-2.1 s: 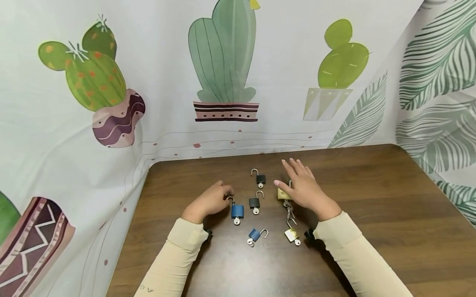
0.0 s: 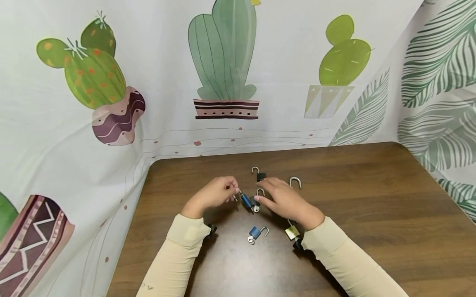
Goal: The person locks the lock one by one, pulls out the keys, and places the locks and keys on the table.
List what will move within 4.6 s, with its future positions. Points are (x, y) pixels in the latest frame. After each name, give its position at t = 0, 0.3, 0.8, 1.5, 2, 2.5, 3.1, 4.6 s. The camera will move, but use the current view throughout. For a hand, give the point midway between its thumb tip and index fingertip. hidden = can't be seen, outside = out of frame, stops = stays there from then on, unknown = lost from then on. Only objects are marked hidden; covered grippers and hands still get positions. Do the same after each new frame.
large blue padlock: (245, 200) (250, 193) (257, 185) (255, 181) (256, 183) (259, 181) (270, 176) (267, 177)
silver key: (251, 210) hidden hidden hidden (264, 195) hidden hidden hidden
left hand: (232, 190) (237, 185) (242, 176) (242, 170) (245, 171) (246, 169) (253, 175) (255, 175)
right hand: (251, 190) (247, 189) (249, 185) (250, 186) (251, 187) (256, 184) (267, 179) (263, 179)

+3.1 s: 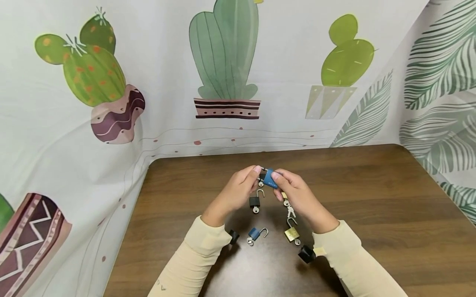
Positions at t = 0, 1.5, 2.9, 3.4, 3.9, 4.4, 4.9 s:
large blue padlock: (270, 177) (267, 178) (255, 174) (256, 175) (257, 176) (255, 174) (254, 172)
left hand: (253, 176) (255, 175) (245, 166) (247, 166) (247, 167) (246, 166) (243, 164)
right hand: (267, 180) (263, 180) (258, 188) (261, 190) (263, 191) stops

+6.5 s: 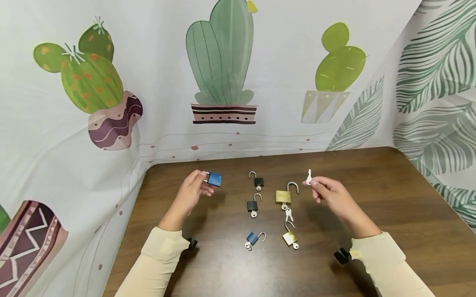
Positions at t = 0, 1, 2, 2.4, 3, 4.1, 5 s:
large blue padlock: (214, 179) (200, 193) (194, 198) stops
silver key: (309, 177) (327, 193) (329, 198) stops
left hand: (202, 176) (189, 191) (183, 199) (180, 204) stops
right hand: (301, 183) (323, 197) (327, 203) (327, 203) (328, 202) (273, 220) (256, 237)

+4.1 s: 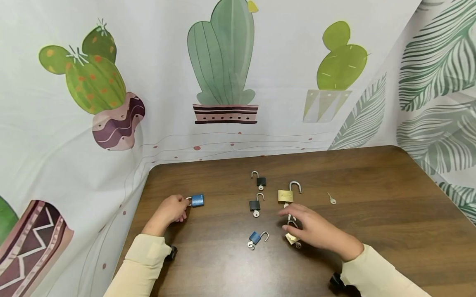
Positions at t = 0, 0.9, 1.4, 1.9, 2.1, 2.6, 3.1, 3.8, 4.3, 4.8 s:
small blue padlock: (256, 238) (256, 238) (255, 238) (256, 235) (259, 235) (257, 233) (257, 232) (255, 225) (254, 219) (254, 213)
silver key: (251, 244) (251, 244) (250, 244) (249, 239) (251, 237) (249, 236) (249, 238) (251, 234) (249, 228) (251, 222)
left hand: (182, 205) (183, 204) (182, 204) (182, 204) (182, 204) (181, 205) (181, 204) (198, 204) (226, 209) (242, 215)
right hand: (275, 219) (258, 236) (258, 238) (262, 238) (264, 240) (263, 237) (260, 233) (254, 221) (253, 213) (254, 206)

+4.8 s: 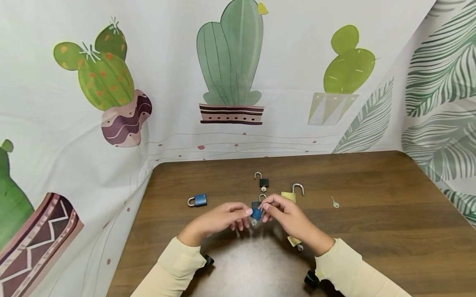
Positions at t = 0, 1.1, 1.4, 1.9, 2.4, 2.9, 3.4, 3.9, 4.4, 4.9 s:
small blue padlock: (257, 214) (262, 196) (261, 194) (261, 196) (262, 197) (264, 198) (265, 200) stops
silver key: (254, 223) (260, 207) (260, 206) (260, 207) (261, 209) (263, 211) (263, 210) (262, 211) stops
left hand: (246, 215) (255, 205) (256, 200) (256, 203) (257, 206) stops
right hand: (257, 207) (259, 187) (264, 178) (265, 188) (263, 192) (262, 194) (262, 193) (261, 194) stops

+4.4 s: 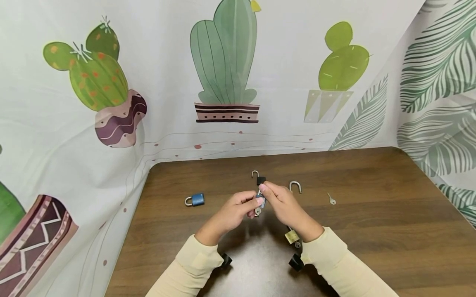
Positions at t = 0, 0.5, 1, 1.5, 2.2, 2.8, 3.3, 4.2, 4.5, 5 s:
small blue padlock: (261, 199) (261, 201) (261, 202) (259, 201) (260, 207) (256, 202) (251, 190) (252, 188) stops
left hand: (253, 206) (254, 207) (254, 207) (253, 206) (252, 211) (252, 207) (246, 194) (249, 192) stops
right hand: (258, 194) (258, 196) (257, 197) (255, 198) stops

